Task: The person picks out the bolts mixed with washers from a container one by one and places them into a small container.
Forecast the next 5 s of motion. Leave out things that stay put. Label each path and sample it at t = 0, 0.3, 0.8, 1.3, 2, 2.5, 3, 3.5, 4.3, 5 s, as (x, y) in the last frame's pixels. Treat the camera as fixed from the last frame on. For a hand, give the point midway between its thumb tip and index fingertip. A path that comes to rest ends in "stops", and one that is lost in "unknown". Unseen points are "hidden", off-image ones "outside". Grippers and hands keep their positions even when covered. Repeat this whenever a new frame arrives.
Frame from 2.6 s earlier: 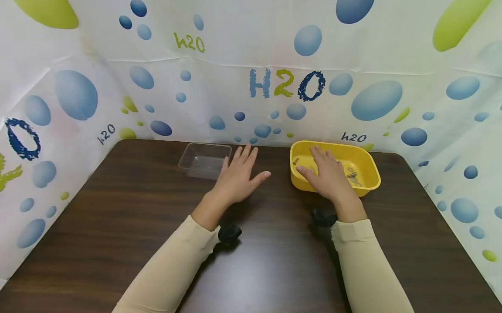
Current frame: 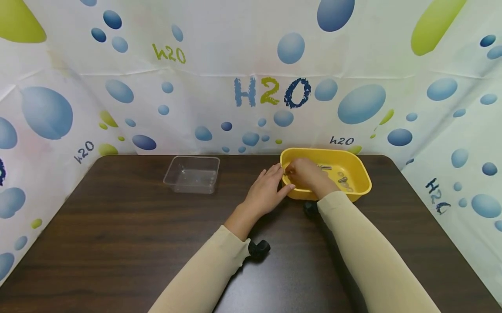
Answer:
small metal bolt: hidden hidden (288, 171) (290, 169) (290, 166) (287, 157) (246, 160) (215, 167) (199, 178) (200, 181)
right hand: (280, 175) (280, 177) (282, 173) (282, 171) (282, 168) (277, 160) (237, 162) (206, 169) (184, 181) (185, 185)

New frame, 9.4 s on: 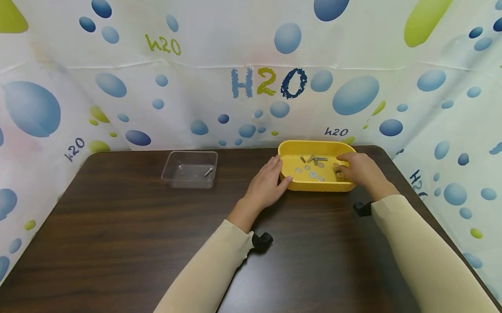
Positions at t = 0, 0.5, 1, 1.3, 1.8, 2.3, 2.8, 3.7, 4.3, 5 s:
small metal bolt: (338, 171) hidden hidden hidden (329, 165) (325, 169) (325, 170) (306, 163) (294, 161) (258, 163)
right hand: (332, 164) (330, 170) (331, 174) (329, 172) (321, 168) (318, 172) (318, 172) (300, 166) (288, 164) (252, 166)

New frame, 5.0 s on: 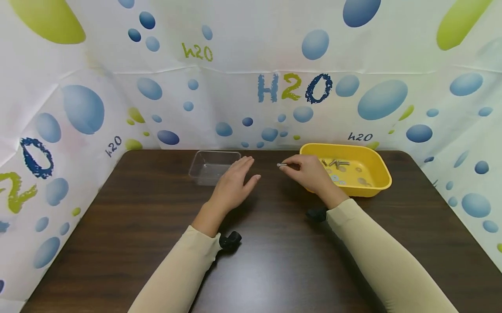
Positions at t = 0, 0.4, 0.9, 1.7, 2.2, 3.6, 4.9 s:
small metal bolt: (282, 164) (258, 164) (239, 166) (214, 170) (207, 171) stops
left hand: (251, 168) (219, 166) (191, 165) (192, 167) unknown
right hand: (275, 167) (252, 166) (232, 167) (206, 171) (199, 173) (201, 178) (255, 156)

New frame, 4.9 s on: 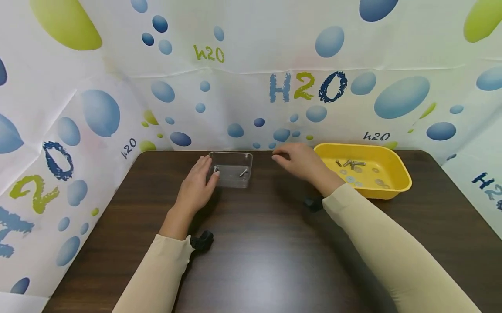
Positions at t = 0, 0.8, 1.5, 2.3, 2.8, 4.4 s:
left hand: (210, 166) (253, 162) (301, 167) unknown
right hand: (267, 157) (331, 159) (352, 160) (347, 165) (346, 166) (345, 171)

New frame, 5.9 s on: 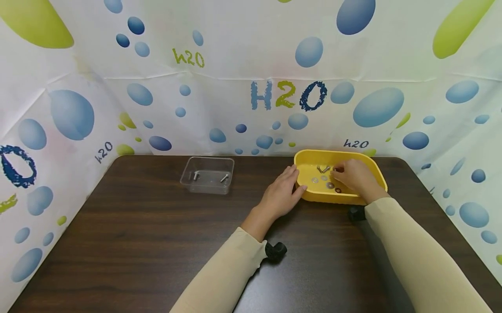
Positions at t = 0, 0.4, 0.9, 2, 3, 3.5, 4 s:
small metal bolt: (336, 170) (327, 168) (314, 164) (256, 166) (219, 176) (211, 179) (208, 181)
right hand: (326, 174) (321, 170) (306, 164) (248, 166) (211, 176) (203, 180) (201, 182)

